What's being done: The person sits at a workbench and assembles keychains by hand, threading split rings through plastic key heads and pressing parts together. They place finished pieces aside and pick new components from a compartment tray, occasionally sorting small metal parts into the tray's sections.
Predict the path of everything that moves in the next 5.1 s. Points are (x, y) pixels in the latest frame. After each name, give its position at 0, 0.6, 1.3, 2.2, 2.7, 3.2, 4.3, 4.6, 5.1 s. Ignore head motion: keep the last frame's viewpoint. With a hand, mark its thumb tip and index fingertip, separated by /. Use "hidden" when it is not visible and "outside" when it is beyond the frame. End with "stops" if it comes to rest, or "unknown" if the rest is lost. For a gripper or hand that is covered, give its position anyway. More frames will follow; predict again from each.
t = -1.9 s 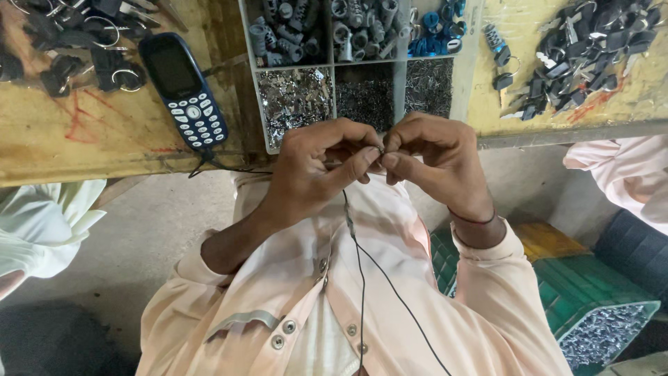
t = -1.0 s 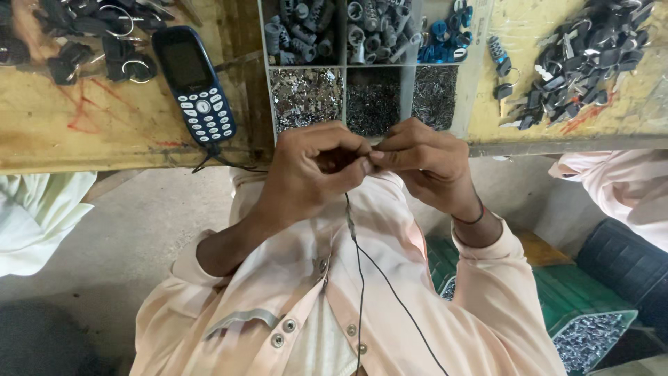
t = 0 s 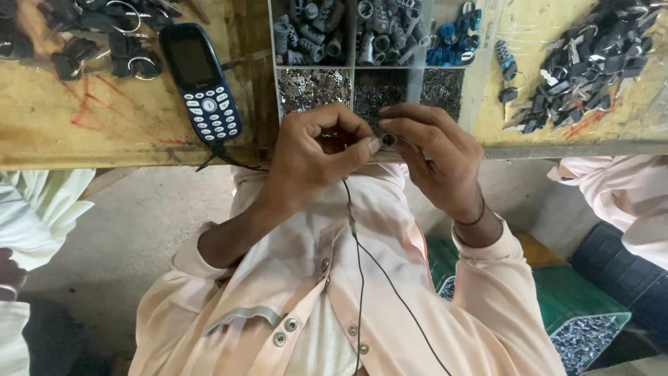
pair of black-headed keys with a blue lock cylinder: (508, 75) (508, 75) (508, 75) (508, 75) (506, 95) (494, 96) (534, 115) (437, 155) hidden
grey lock cylinder: (388, 140) (389, 148) (384, 148) (388, 156) (404, 152) (375, 124) (397, 150) (406, 153) hidden
blue keyhole cap: hidden hidden hidden (397, 158) (414, 152) (385, 124) (407, 151) (417, 152) hidden
left hand: (373, 146)/(368, 143) (380, 155)/(368, 156) (381, 156)/(384, 142) (391, 165)/(406, 138) (402, 154)/(420, 134) (378, 131)/(387, 110) (405, 151)/(414, 138) (413, 159)/(416, 138) (409, 163)/(400, 149)
right hand: (397, 135)/(393, 122) (403, 142)/(396, 137) (463, 55)/(467, 48) (398, 158)/(405, 118) (493, 107)/(516, 96) (504, 93)/(517, 81) (555, 87)/(541, 91) (441, 151)/(460, 144) (421, 167)/(414, 135)

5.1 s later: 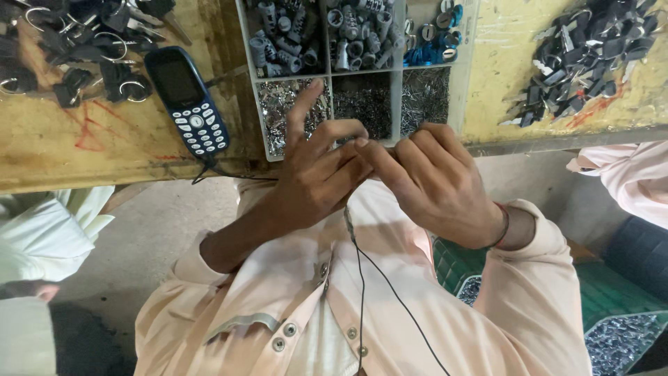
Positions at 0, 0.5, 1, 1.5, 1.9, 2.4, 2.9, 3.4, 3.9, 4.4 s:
left hand: (382, 167)/(371, 154) (340, 270)/(381, 221) (400, 291)/(406, 216) (375, 265)/(387, 252) (384, 270)/(390, 246) (359, 241)/(367, 231) (380, 262)/(386, 237) (350, 282)/(368, 292) (357, 287)/(381, 231) (376, 336)/(388, 260)
right hand: (397, 171)/(379, 140) (498, 145)/(388, 99) (479, 148)/(389, 189) (403, 249)/(327, 218) (452, 267)/(345, 257) (418, 245)/(332, 235) (441, 225)/(344, 238) (606, 273)/(376, 181) (427, 268)/(339, 231) (495, 298)/(357, 238)

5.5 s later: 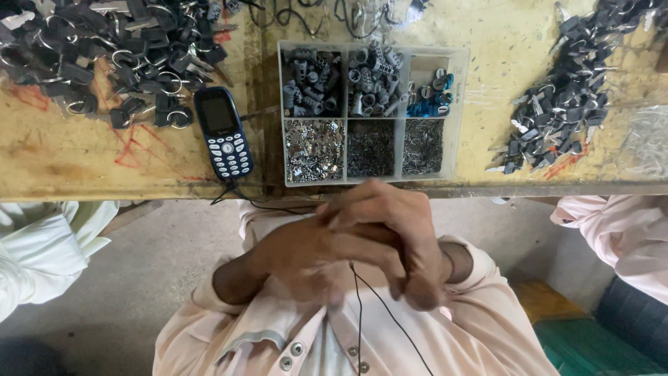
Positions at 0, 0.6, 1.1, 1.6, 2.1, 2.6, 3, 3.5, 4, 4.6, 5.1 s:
tiny metal shutter with spring: hidden hidden hidden hidden hidden hidden (326, 159) (379, 171) (386, 174) (378, 175) (379, 176)
left hand: (338, 309)/(387, 281) (353, 347)/(394, 292) (374, 354)/(403, 304) (367, 331)/(363, 288) (313, 165)/(308, 156) (315, 161)/(311, 151) (321, 165)/(320, 155) (362, 175)/(368, 165) (373, 178)/(380, 168) (372, 178)/(373, 170) (373, 179)/(373, 172)
right hand: (442, 296)/(345, 221) (429, 260)/(401, 253) (420, 276)/(398, 263) (348, 280)/(356, 225) (372, 166)/(378, 160) (384, 156)/(381, 147) (382, 155)/(385, 147) (392, 169)/(389, 169) (392, 174)/(387, 173) (404, 160)/(412, 156) (437, 145)/(435, 139)

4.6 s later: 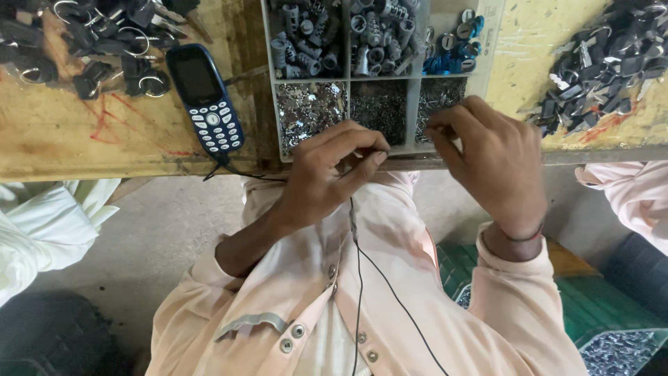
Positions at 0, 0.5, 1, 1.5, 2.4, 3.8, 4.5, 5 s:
grey lock cylinder: hidden hidden hidden hidden (409, 145) (384, 138) (389, 138) (395, 149)
blue keyhole cap: hidden hidden hidden hidden hidden (478, 46) (469, 65) (402, 148)
tiny metal shutter with spring: (387, 153) (388, 153) (399, 161) (391, 176) (390, 148) hidden hidden hidden
left hand: (379, 157)/(381, 147) (381, 157)/(381, 149) (389, 160)/(395, 153) (385, 178)/(389, 170) (386, 156)/(382, 152) (375, 149)/(379, 144) (382, 153)/(387, 145) (393, 167)/(394, 156)
right hand: (419, 133)/(428, 128) (459, 112)/(458, 105) (407, 167)/(416, 162) (396, 171)/(407, 168) (409, 141)/(405, 128) (463, 44)/(471, 35) (473, 76)/(474, 50) (415, 149)/(415, 135)

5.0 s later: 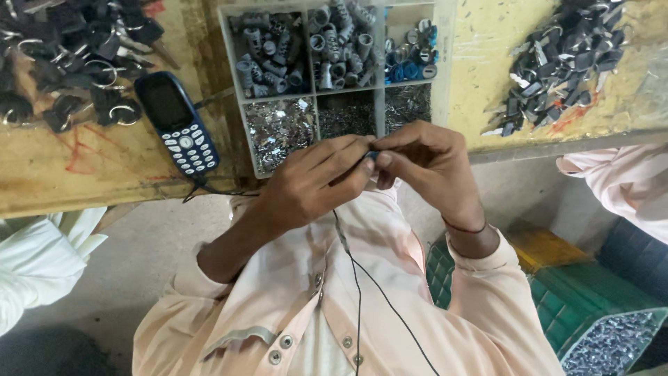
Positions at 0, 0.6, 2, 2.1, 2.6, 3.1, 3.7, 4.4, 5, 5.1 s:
grey lock cylinder: (367, 158) (342, 153) (373, 182) (388, 161) (470, 39) stops
blue keyhole cap: (374, 156) (351, 153) (380, 182) (394, 162) (471, 52) stops
pair of black-headed keys on a ring: hidden hidden hidden (409, 164) (477, 74) stops
tiny metal shutter with spring: hidden hidden hidden hidden hidden (295, 160) (344, 144) (356, 153) (335, 146) (339, 147)
left hand: (363, 177)/(361, 166) (355, 164)/(358, 146) (375, 194)/(383, 166) (371, 190)/(369, 152) (292, 156)/(282, 153) (297, 163)/(287, 157) (336, 148)/(338, 138) (343, 160)/(348, 145) (329, 153)/(330, 140) (328, 153)/(329, 141)
right hand: (384, 157)/(383, 143) (528, 67)/(535, 46) (377, 215)/(395, 142) (420, 179)/(425, 113) (352, 143)/(360, 134) (357, 134)/(358, 125) (365, 140)/(362, 139) (361, 148)/(356, 152) (360, 140)/(358, 134) (355, 146)/(354, 136)

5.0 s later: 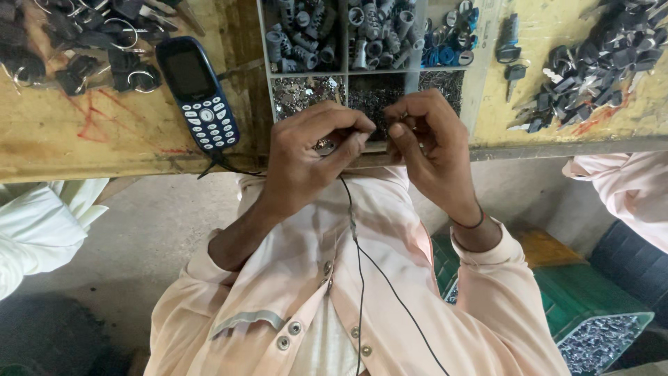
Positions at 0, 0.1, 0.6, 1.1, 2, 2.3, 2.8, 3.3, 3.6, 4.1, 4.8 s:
tiny metal shutter with spring: (371, 133) (374, 134) (380, 142) (388, 139) (397, 143) (398, 156) (391, 162) (378, 167) (379, 177) (372, 182) (387, 162)
left hand: (363, 139)/(367, 126) (362, 139)/(365, 127) (372, 148)/(371, 134) (381, 144)/(382, 131) (392, 146)/(390, 139) (391, 158)/(391, 151) (383, 164)/(383, 155) (374, 176)/(373, 170) (371, 179)/(367, 175) (367, 185)/(364, 180) (380, 166)/(377, 162)
right hand: (393, 128)/(392, 121) (388, 133)/(388, 124) (389, 142)/(396, 122) (397, 138)/(406, 114) (430, 137)/(434, 129) (404, 164)/(409, 159) (401, 166)/(404, 159) (380, 178)/(388, 165) (382, 179)/(397, 167) (382, 177)/(391, 163) (395, 160)/(414, 133)

